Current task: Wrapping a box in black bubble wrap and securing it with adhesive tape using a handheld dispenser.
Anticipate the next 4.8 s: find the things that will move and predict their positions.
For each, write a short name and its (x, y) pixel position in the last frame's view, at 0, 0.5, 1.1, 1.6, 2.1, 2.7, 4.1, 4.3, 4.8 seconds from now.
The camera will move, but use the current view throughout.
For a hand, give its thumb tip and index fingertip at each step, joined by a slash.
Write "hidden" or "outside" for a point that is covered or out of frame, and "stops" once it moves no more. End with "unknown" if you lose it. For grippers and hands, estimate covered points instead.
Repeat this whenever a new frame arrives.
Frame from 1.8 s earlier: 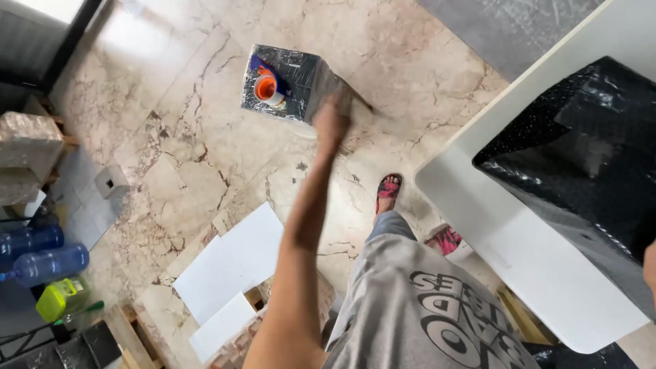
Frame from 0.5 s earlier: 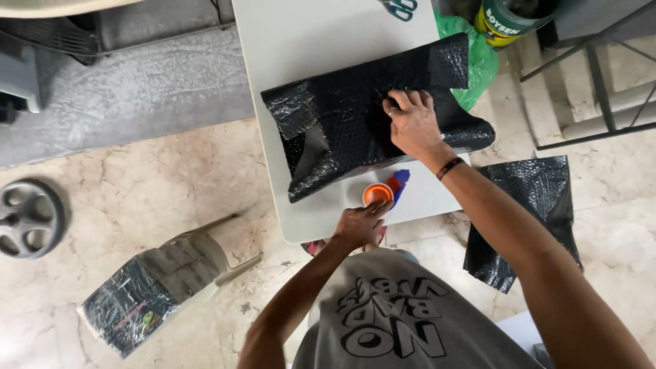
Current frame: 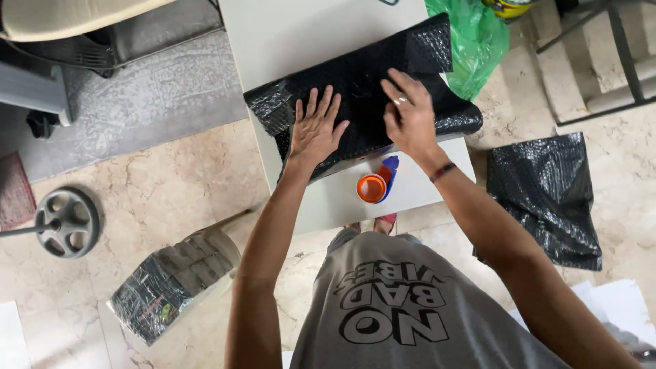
orange and blue tape dispenser: (376, 182) (376, 178) (382, 171) (360, 140) (352, 120) (346, 101) (372, 92) (391, 96) (337, 144)
left hand: (348, 122)/(339, 95) (335, 118)/(332, 100) (367, 149)/(378, 149) (345, 107)/(353, 118) (332, 100)/(341, 98) (338, 71)/(343, 71) (355, 93)/(357, 76) (355, 94)/(357, 77) (320, 118)/(339, 129)
right hand: (391, 109)/(382, 86) (372, 181)/(395, 189) (394, 186)/(393, 152) (364, 164)/(365, 128) (356, 144)/(353, 106) (343, 128)/(357, 91) (355, 97)/(373, 89) (378, 105)/(398, 113) (341, 168)/(343, 134)

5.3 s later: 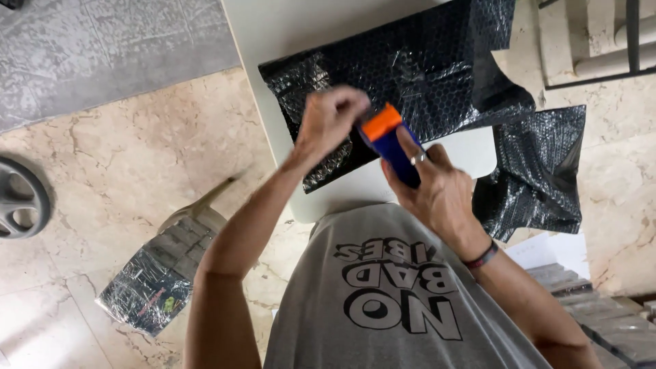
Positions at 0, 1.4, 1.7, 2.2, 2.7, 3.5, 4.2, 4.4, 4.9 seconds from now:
orange and blue tape dispenser: (392, 144) (436, 133) (477, 165) (511, 154) (514, 101) (491, 99) (612, 137) (566, 125) (502, 107)
left hand: (362, 102)/(366, 102) (365, 99)/(367, 77) (397, 159)/(396, 111) (481, 117)/(475, 121) (463, 34)/(464, 31) (453, 78)/(468, 53) (477, 120)/(474, 70) (466, 132)/(475, 101) (441, 107)/(451, 106)
right hand: (387, 168)/(398, 131) (400, 130)/(423, 133) (470, 166)/(480, 142) (504, 184)/(521, 145) (504, 127)/(527, 88) (487, 119)/(498, 88) (573, 126)/(576, 131) (580, 156)/(565, 100) (516, 121)/(501, 94)

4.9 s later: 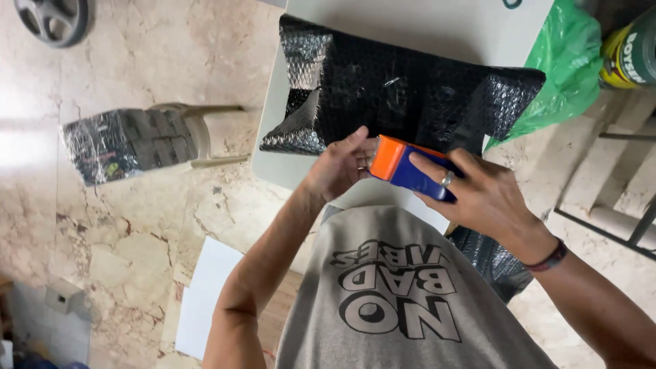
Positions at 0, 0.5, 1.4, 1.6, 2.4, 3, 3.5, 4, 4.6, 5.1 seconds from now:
orange and blue tape dispenser: (412, 169) (426, 120) (407, 113) (405, 115) (512, 143) (521, 194) (527, 229) (350, 185) (325, 190) (360, 213)
left hand: (372, 139)/(386, 145) (317, 82)/(322, 82) (307, 105)/(287, 77) (374, 93)/(365, 60) (398, 104)/(376, 58) (475, 137)/(445, 69) (453, 153)/(437, 97) (272, 173)/(292, 159) (265, 163)/(279, 163) (254, 189)/(261, 181)
right hand: (419, 189)/(414, 156) (429, 146)/(424, 101) (413, 137)/(409, 94) (414, 136)/(409, 95) (517, 168)/(509, 128) unknown

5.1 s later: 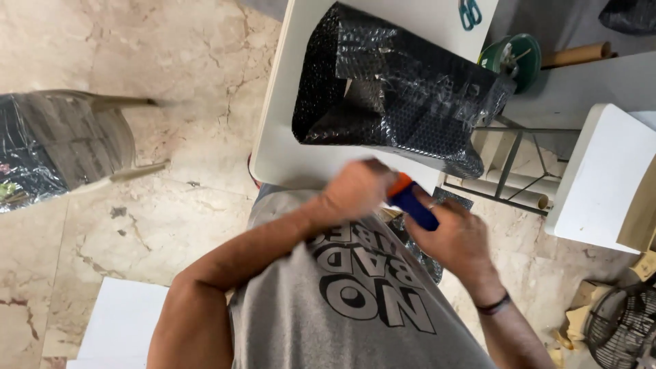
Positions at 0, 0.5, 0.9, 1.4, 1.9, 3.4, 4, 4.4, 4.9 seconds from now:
orange and blue tape dispenser: (412, 201) (464, 95) (457, 100) stops
box wrapped in black bubble wrap: (400, 92) (400, 92) (400, 92) (375, 104) (391, 105) (391, 97) (384, 92) stops
left hand: (395, 184)/(403, 174) (385, 60)/(405, 99) (395, 79)/(407, 123) (314, 92)/(300, 78) (340, 80)/(325, 69) (357, 98)/(360, 93) (385, 83)/(354, 74) (393, 84)/(356, 75) (391, 83)/(358, 78)
right hand: (410, 221)/(427, 210) (482, 97)/(499, 83) (421, 146)/(428, 139) (331, 76)/(368, 64) (324, 61)/(335, 72) (343, 81)/(348, 73) (341, 74)/(345, 76) stops

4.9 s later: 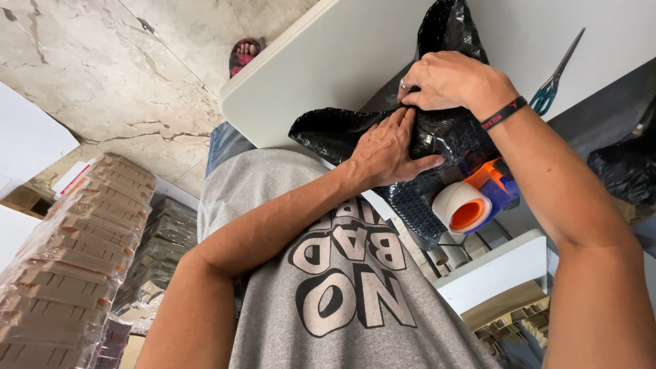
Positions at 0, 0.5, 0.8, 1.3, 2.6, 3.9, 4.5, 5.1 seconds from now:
orange and blue tape dispenser: (474, 199) (474, 199) (474, 199) (474, 199) (441, 239) (376, 278) (566, 109) (510, 51)
box wrapped in black bubble wrap: (422, 138) (422, 141) (423, 142) (430, 147) (429, 163) stops
left hand: (442, 159)/(413, 112) (433, 170)/(398, 100) (423, 170)/(413, 98) (430, 185)/(412, 120) (507, 277)/(484, 248) (432, 318)/(433, 319) (444, 271)/(427, 243) (590, 240)/(535, 237)
right hand: (405, 100)/(405, 99) (414, 102)/(433, 111) (426, 107)/(434, 116) (431, 135)/(433, 129) (459, 290)/(484, 283) (386, 319)/(391, 311) (584, 154)/(574, 146) (570, 263)/(615, 289)

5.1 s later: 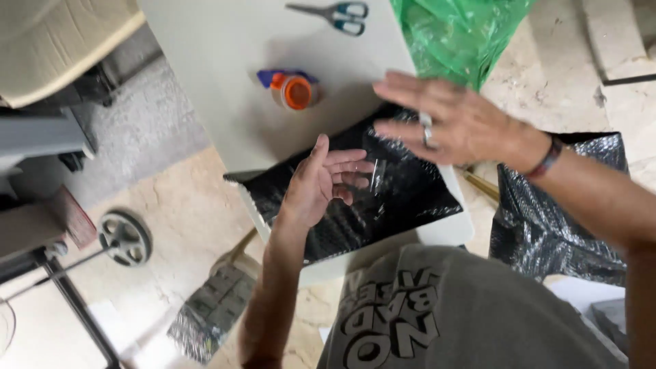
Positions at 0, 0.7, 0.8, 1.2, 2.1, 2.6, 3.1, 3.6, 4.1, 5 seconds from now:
box wrapped in black bubble wrap: (354, 190) (354, 190) (354, 190) (366, 184) (362, 178) (361, 183) (355, 186) (355, 188) (342, 187) (347, 187)
left hand: (323, 144)/(365, 159) (485, 139)/(470, 128) (469, 181)/(452, 185) (408, 175)/(413, 179) (412, 144)/(430, 138) (419, 140)/(438, 130) (402, 191)/(385, 185) (389, 161)/(405, 160) (375, 161)/(382, 168) (393, 158)/(392, 162)
right hand: (400, 126)/(378, 128) (550, 140)/(534, 131) (512, 130)/(493, 129) (480, 137)/(453, 159) (503, 148)/(464, 166) (465, 146)/(434, 157) (466, 145)/(425, 159) (461, 144)/(414, 161) (425, 153)/(419, 162) (395, 168)/(392, 171)

